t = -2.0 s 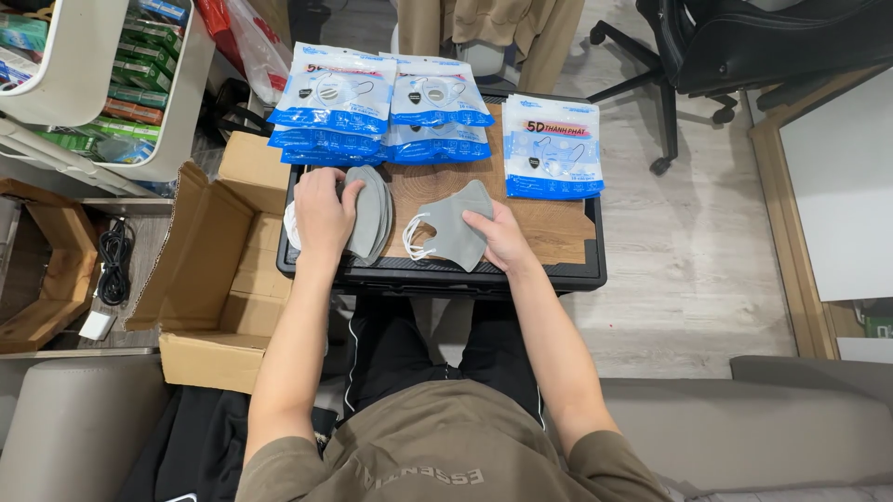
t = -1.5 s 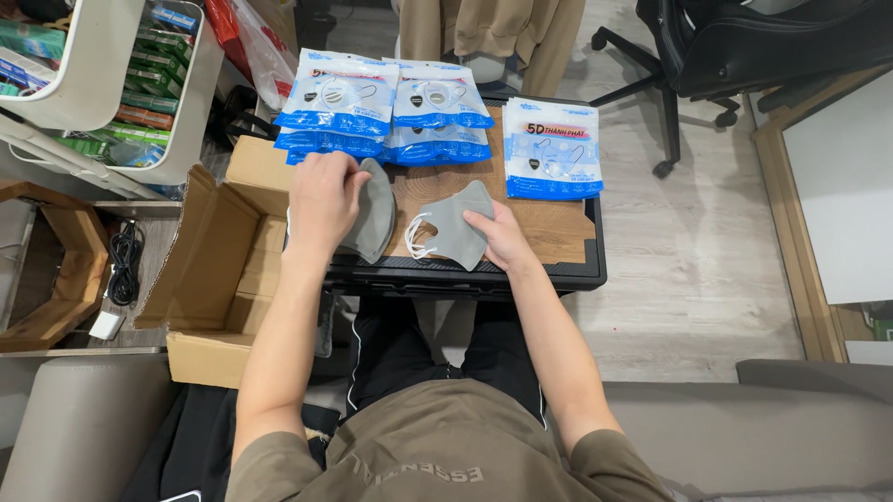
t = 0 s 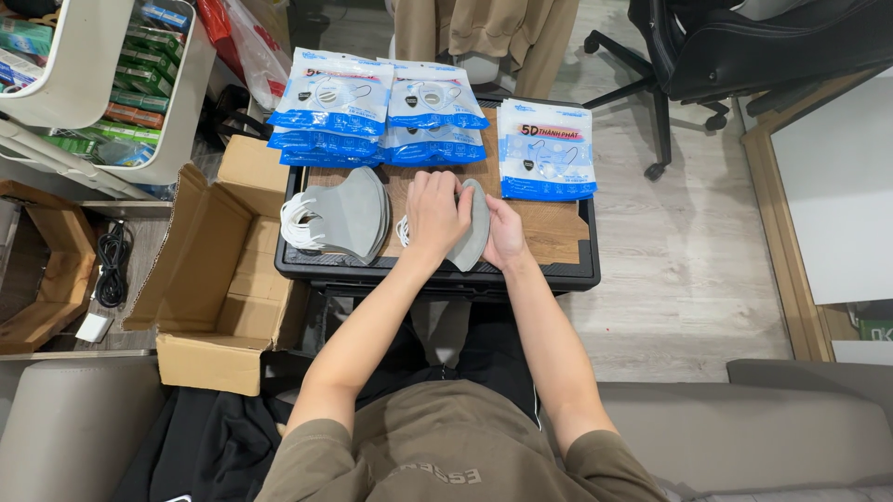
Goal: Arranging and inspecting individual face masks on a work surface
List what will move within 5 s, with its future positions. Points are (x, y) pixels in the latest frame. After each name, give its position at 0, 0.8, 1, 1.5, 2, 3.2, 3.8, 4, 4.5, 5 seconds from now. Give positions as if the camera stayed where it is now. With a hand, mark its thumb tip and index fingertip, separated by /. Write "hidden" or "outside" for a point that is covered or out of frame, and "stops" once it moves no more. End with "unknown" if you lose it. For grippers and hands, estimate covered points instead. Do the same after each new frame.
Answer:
grey face mask: (346, 213) (346, 213) (346, 213) (358, 217) (360, 213) (465, 226) (470, 229) (469, 228) hidden hidden
grey face mask: hidden hidden hidden hidden hidden (345, 215) (345, 215) (345, 215) (356, 216) (366, 216)
left hand: (470, 187)/(456, 196) (466, 186)/(454, 192) (417, 171)/(414, 177) (363, 184)/(345, 181) (353, 177)/(346, 177) (463, 190)/(454, 193) (469, 192)/(459, 194) (468, 192)/(454, 192) (373, 170)/(372, 171) (369, 183)/(350, 177)
right hand: (485, 194)/(461, 187) (467, 207)/(461, 192) (468, 205)/(462, 190) (466, 205)/(461, 191) (467, 204)/(462, 189) (484, 193)/(461, 189) (470, 207)/(459, 191) stops

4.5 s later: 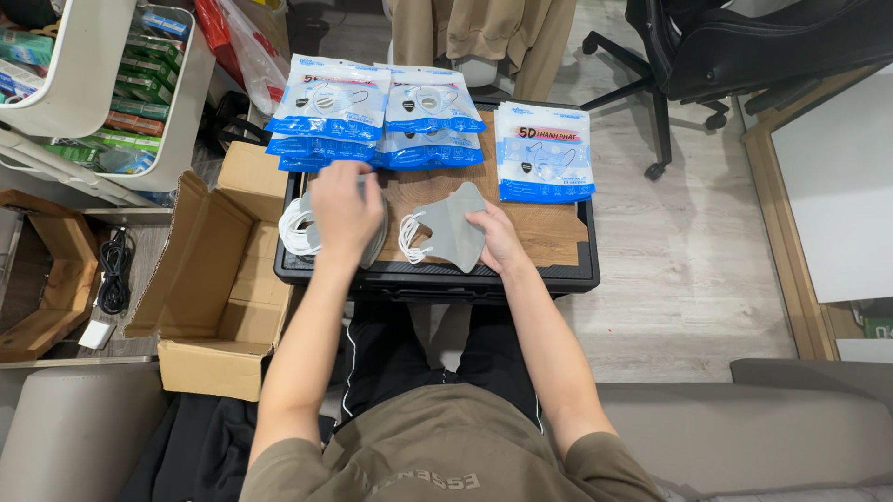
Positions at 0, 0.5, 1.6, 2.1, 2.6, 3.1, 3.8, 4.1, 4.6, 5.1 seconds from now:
small stack of grey face masks: (452, 229) (451, 229) (453, 229) (471, 233) (473, 233) (468, 234) (452, 230) stops
grey face mask: (355, 221) (366, 221) (388, 213) (465, 230) (472, 230) (467, 233) hidden hidden hidden hidden
grey face mask: hidden hidden hidden (348, 216) (348, 216) (348, 216) (362, 219) stops
left hand: (372, 176)/(371, 176) (368, 188)/(349, 182) (380, 176)/(379, 171) (462, 195)/(458, 188) (469, 192)/(462, 189) (464, 194)/(454, 190) (352, 184)/(344, 183) (364, 184)/(346, 186) (360, 182)/(343, 188) (358, 175)/(355, 184)
right hand: (464, 214)/(458, 194) (463, 214)/(458, 194) (464, 214)/(459, 193) (480, 203)/(462, 187) (484, 199)/(462, 190) (462, 220)/(457, 199) stops

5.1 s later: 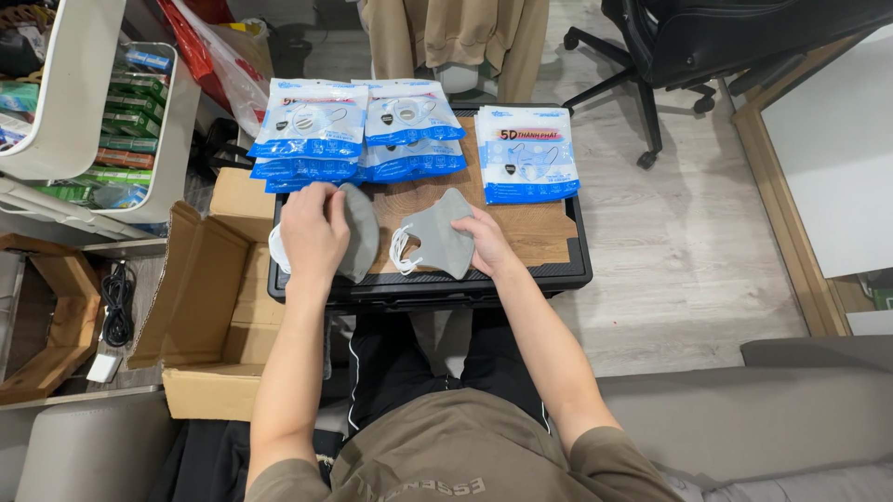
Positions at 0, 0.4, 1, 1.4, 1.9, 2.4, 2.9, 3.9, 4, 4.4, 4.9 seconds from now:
small stack of grey face masks: (441, 236) (464, 236) (460, 237) (459, 238) (441, 234) (441, 235) (441, 234) (440, 235) (441, 235) (462, 239) (461, 237)
grey face mask: (353, 231) (430, 229) (458, 234) (459, 236) hidden hidden hidden hidden hidden hidden hidden
grey face mask: hidden (329, 232) (329, 232) (329, 232) (329, 232) (352, 234) (355, 235) (358, 233) (366, 229) (435, 235) (460, 235)
left hand: (340, 191)/(337, 200) (423, 190)/(421, 194) (450, 195)/(443, 201) (449, 194)/(441, 197) (386, 184)/(383, 188) (353, 196)/(341, 195) (354, 195)/(335, 194) (350, 191)/(341, 196) (360, 189)/(354, 193) (431, 195)/(423, 196) (453, 196)/(443, 204)
right hand: (450, 223)/(443, 201) (462, 200)/(443, 193) (469, 200)/(444, 198) (456, 211)/(444, 197) (452, 218)/(447, 199) (452, 217)/(447, 198) (453, 217)/(447, 198) (453, 218)/(447, 200) (453, 218)/(447, 200) (454, 213)/(445, 198) (469, 201)/(447, 199)

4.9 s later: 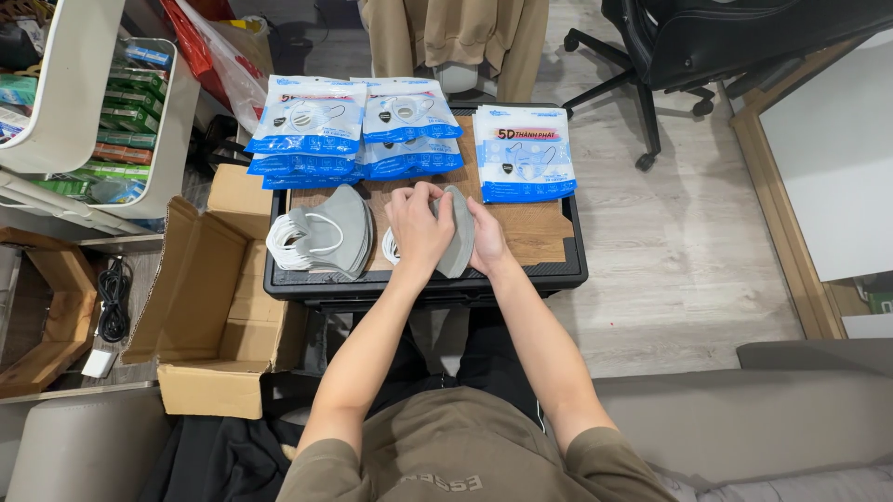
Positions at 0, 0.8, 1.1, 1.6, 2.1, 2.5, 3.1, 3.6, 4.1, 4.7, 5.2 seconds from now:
small stack of grey face masks: (458, 236) (458, 240) (441, 234) (439, 233) (440, 233) (440, 232) (460, 234) (457, 235) (460, 235) (461, 235) (442, 235)
grey face mask: (333, 230) (333, 230) (333, 230) (352, 232) (355, 231) (354, 229) (430, 227) (455, 233) (460, 233) (461, 234) hidden
left hand: (450, 194)/(440, 202) (448, 196)/(435, 201) (398, 189)/(390, 193) (347, 198)/(337, 193) (347, 199)/(333, 190) (336, 198)/(339, 197) (423, 191)/(418, 178) (451, 202)/(442, 192) (451, 199)/(443, 192) (450, 200)/(441, 197) (400, 191)/(403, 191)

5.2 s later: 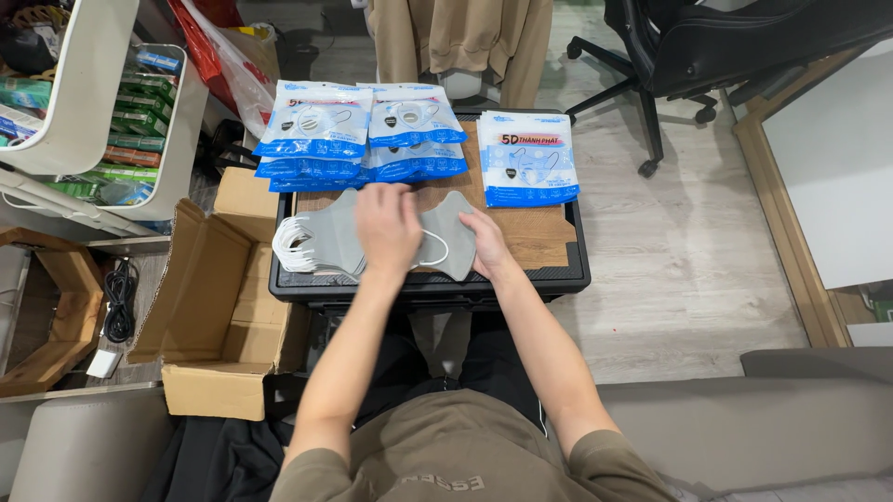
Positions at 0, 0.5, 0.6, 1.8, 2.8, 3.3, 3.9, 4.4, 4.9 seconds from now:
grey face mask: (332, 234) (358, 234) (359, 235) (419, 228) (458, 236) (455, 237) hidden hidden hidden
grey face mask: hidden hidden hidden (336, 232) (336, 232) (336, 232) (356, 232) stops
left hand: (406, 194)/(408, 194) (350, 197)/(340, 197) (350, 197)/(338, 197) (410, 198)/(408, 189) (456, 209)/(448, 202) (450, 209)/(439, 206) (349, 191)/(335, 188) (356, 197)/(339, 198) (349, 197)/(335, 202)

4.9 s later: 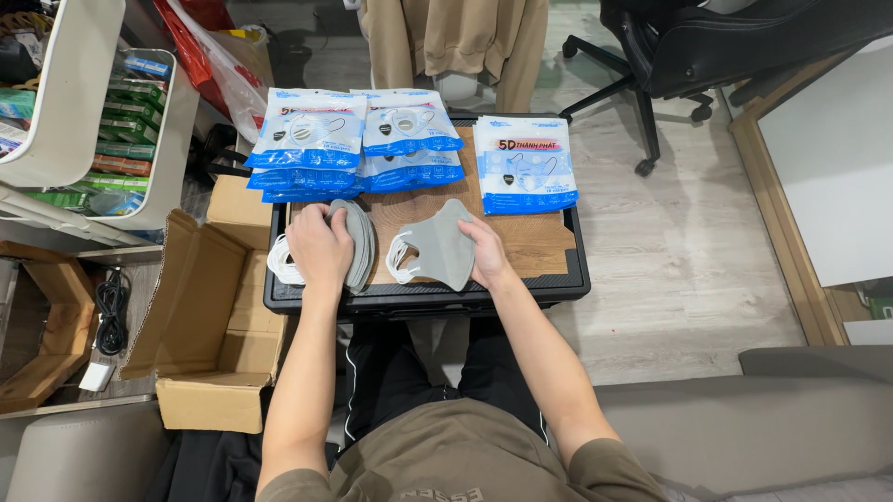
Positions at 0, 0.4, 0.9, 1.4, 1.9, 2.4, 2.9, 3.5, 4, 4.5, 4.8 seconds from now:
small stack of grey face masks: (442, 245) (443, 245) (442, 246) (455, 247) (457, 249) (459, 248) (448, 267) (432, 231) (441, 242) hidden hidden
grey face mask: (353, 245) (351, 244) (342, 243) (407, 252) (452, 248) (458, 248) hidden hidden hidden hidden hidden
blue and white 5D mask pouch: (526, 165) (526, 165) (526, 165) (526, 165) (526, 165) (526, 165) (526, 165) (527, 164) (524, 193) (453, 231) (446, 234)
left hand: (344, 209)/(330, 215) (330, 211)/(332, 210) (318, 208)/(314, 215) (403, 211)/(399, 220) (444, 212)/(432, 224) (450, 212)/(434, 221) (488, 197)/(480, 192) (504, 203)/(508, 199) (451, 178)/(461, 182) (483, 235)/(478, 214) (496, 242)/(493, 210)
right hand: (458, 222)/(452, 208) (459, 223)/(452, 208) (458, 224)/(450, 209) (457, 223)/(449, 207) (470, 210)/(449, 205) (469, 212)/(447, 209) (444, 234)/(440, 208) (448, 228)/(445, 208) (449, 232)/(446, 212) (446, 234)/(441, 218) (456, 233)/(450, 220)

